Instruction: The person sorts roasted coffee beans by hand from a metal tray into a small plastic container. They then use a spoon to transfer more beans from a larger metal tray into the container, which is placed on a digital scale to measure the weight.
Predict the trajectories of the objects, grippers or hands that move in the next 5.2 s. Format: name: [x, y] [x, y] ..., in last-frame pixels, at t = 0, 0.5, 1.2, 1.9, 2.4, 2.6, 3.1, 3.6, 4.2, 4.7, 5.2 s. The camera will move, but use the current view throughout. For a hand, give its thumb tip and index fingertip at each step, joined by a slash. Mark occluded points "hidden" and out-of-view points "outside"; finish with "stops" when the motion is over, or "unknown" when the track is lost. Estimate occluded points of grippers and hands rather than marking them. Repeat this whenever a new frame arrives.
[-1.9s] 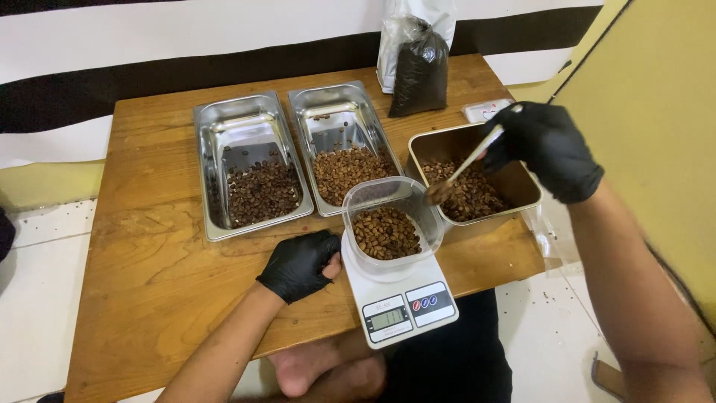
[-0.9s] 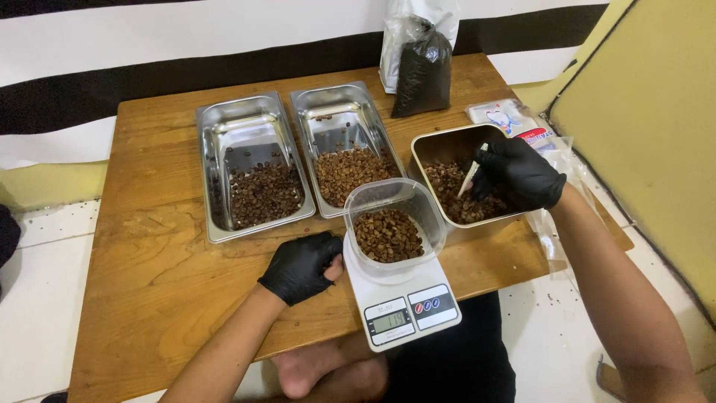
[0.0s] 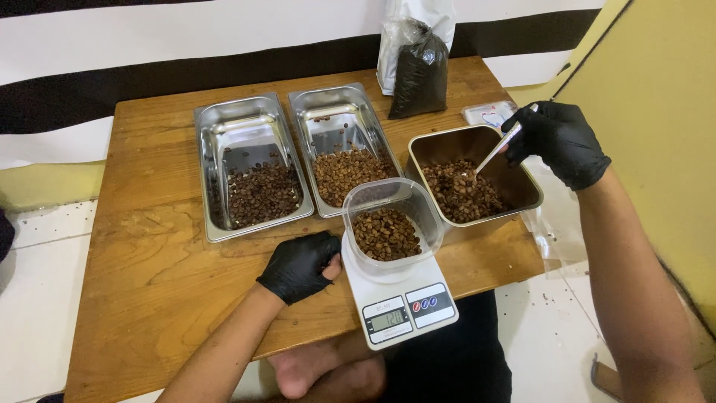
metal spoon: [493, 153] [446, 152] [472, 183] [490, 163] [440, 167] [459, 148] [465, 181] [474, 173] [471, 158] [480, 146] [465, 183]
right hand: [522, 117]/[510, 127] [468, 143]/[475, 131] [480, 163]/[478, 183] [521, 130]/[512, 141] [473, 130]/[459, 144] [493, 123]/[483, 130] [467, 163]/[464, 182] [493, 140]/[489, 154] [504, 122]/[489, 126] [505, 120]/[499, 128] [471, 165]/[467, 185]

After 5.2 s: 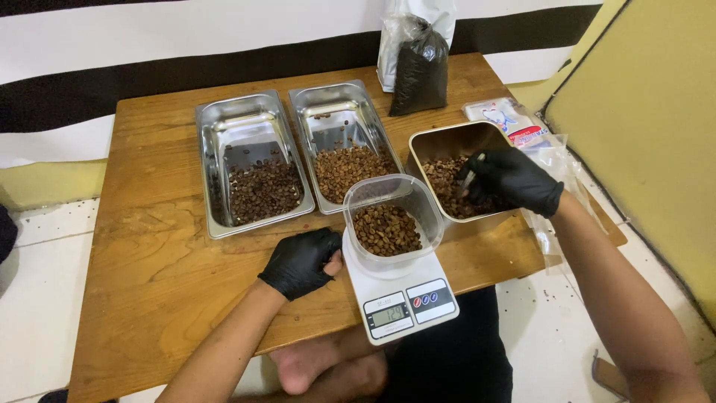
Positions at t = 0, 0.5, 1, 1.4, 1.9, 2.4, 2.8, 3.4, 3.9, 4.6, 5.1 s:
metal spoon: [468, 179] [482, 166] [473, 152] [481, 138] [460, 177] [473, 175] [491, 152] [484, 135] [474, 187] [491, 166] [442, 161]
right hand: [474, 161]/[470, 181] [511, 130]/[505, 144] [511, 113]/[495, 120] [503, 127]/[490, 125] [465, 157]/[462, 178] [487, 139]/[486, 154] [520, 118]/[508, 125] [522, 104]/[512, 112] [475, 170]/[473, 186] [523, 136]/[511, 143] [482, 123]/[467, 132]

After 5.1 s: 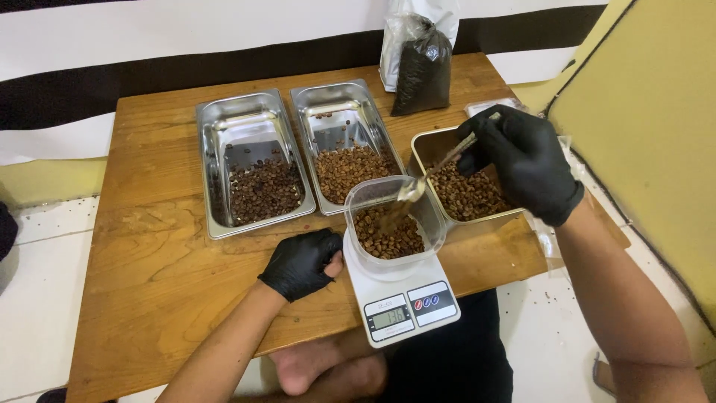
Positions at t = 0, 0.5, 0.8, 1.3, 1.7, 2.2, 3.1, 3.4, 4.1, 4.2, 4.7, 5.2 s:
metal spoon: [445, 160] [473, 176] [473, 180] [489, 162] [466, 159] [490, 143] [484, 168] [489, 149] [478, 171] [469, 175] [482, 165] [467, 158]
right hand: [486, 122]/[471, 131] [479, 161]/[477, 175] [485, 155]/[482, 169] [517, 126]/[508, 137] [502, 113]/[486, 125] [514, 126]/[511, 134] [509, 146]/[505, 145] [520, 113]/[509, 122] [478, 154]/[474, 156] [473, 157]/[469, 169] [508, 130]/[503, 143] [504, 112]/[490, 123]

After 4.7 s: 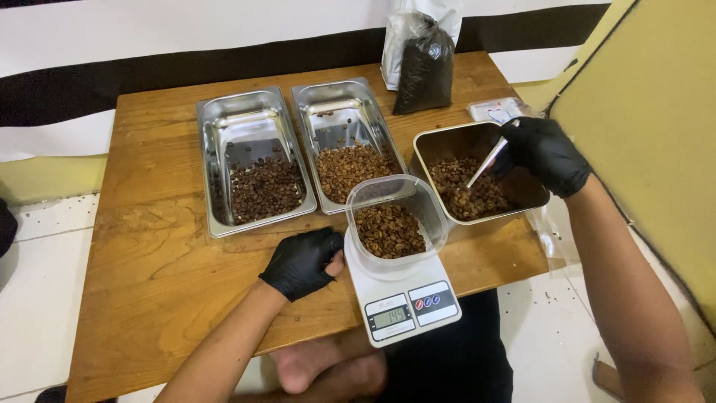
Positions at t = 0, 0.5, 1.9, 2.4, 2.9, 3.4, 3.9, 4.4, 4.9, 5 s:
metal spoon: [484, 165] [470, 157] [495, 156] [446, 165] [470, 174] [470, 179] [490, 158] [450, 160] [467, 171] [469, 171]
right hand: [510, 129]/[505, 142] [507, 111]/[493, 122] [519, 128]/[511, 133] [483, 126]/[466, 139] [471, 159]/[470, 169] [484, 152]/[480, 165] [517, 121]/[508, 132] [485, 119]/[469, 132] [473, 158]/[471, 161] [469, 157]/[469, 168]

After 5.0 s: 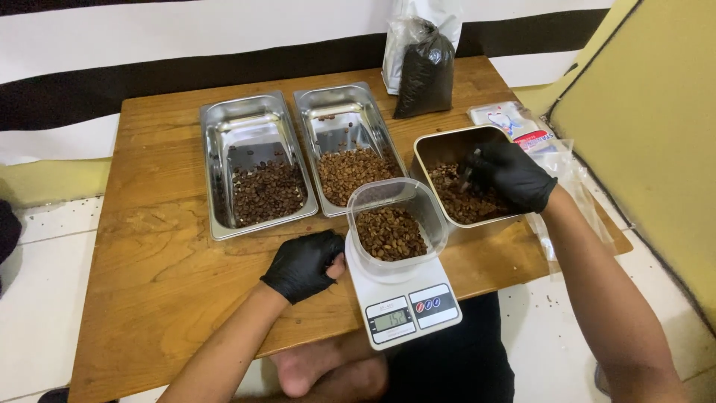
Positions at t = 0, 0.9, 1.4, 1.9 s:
metal spoon: [468, 172] [490, 150] [457, 143] [470, 178]
right hand: [468, 158]/[467, 169] [515, 114]/[506, 127] [496, 104]/[481, 120] [480, 163]/[472, 173]

